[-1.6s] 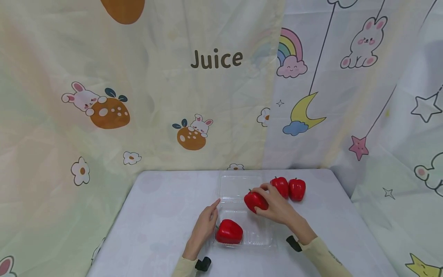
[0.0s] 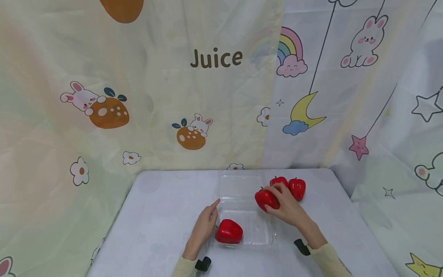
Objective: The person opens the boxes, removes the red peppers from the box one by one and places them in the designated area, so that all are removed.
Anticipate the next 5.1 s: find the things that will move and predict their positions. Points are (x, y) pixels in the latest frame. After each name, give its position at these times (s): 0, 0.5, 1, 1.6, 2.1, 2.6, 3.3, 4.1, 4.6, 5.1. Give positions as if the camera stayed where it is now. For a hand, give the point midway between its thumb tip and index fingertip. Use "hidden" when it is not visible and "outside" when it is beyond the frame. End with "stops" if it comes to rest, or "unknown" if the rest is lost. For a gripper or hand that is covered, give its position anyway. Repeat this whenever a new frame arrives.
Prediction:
red bell pepper: (267, 200) (272, 199) (276, 200) (282, 203) (283, 205) stops
right hand: (268, 203) (274, 202) (278, 203) (284, 205) stops

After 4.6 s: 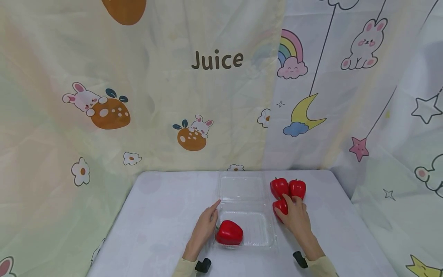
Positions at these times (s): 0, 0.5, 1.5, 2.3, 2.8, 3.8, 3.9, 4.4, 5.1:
right hand: (283, 207) (284, 206) (281, 204) (278, 203) (274, 202) (259, 208) (257, 210) (246, 214) (230, 232)

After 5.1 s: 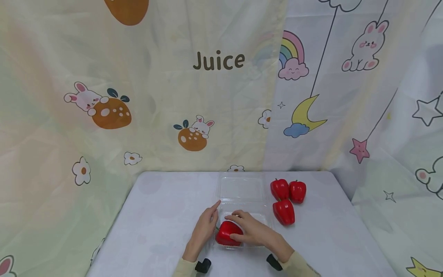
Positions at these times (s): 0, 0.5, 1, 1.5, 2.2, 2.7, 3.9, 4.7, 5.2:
red bell pepper: (229, 234) (229, 234) (230, 236) (231, 235) (231, 234) (231, 232) (236, 232) (240, 231) (242, 230)
right hand: (230, 232) (223, 237) (225, 240) (225, 237) (227, 236) (228, 234) (234, 234) (238, 233) (240, 232)

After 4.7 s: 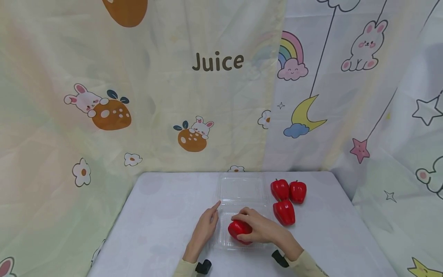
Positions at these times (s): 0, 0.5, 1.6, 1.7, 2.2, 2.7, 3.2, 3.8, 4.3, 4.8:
red bell pepper: (240, 232) (242, 231) (248, 229) (248, 229) (252, 228) (255, 226) (260, 225) (267, 224) (276, 223) (283, 220)
right hand: (238, 234) (240, 233) (246, 230) (247, 230) (250, 229) (253, 228) (259, 226) (265, 225) (274, 222) (282, 221)

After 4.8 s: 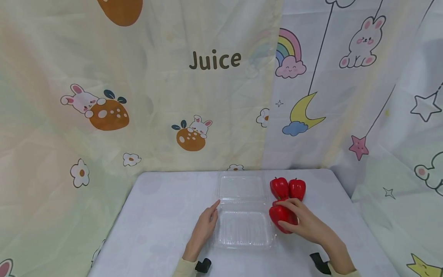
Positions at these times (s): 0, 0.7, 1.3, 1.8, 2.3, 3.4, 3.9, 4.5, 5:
red bell pepper: (282, 219) (296, 214) (304, 210) stops
right hand: (281, 219) (293, 213) (301, 210) stops

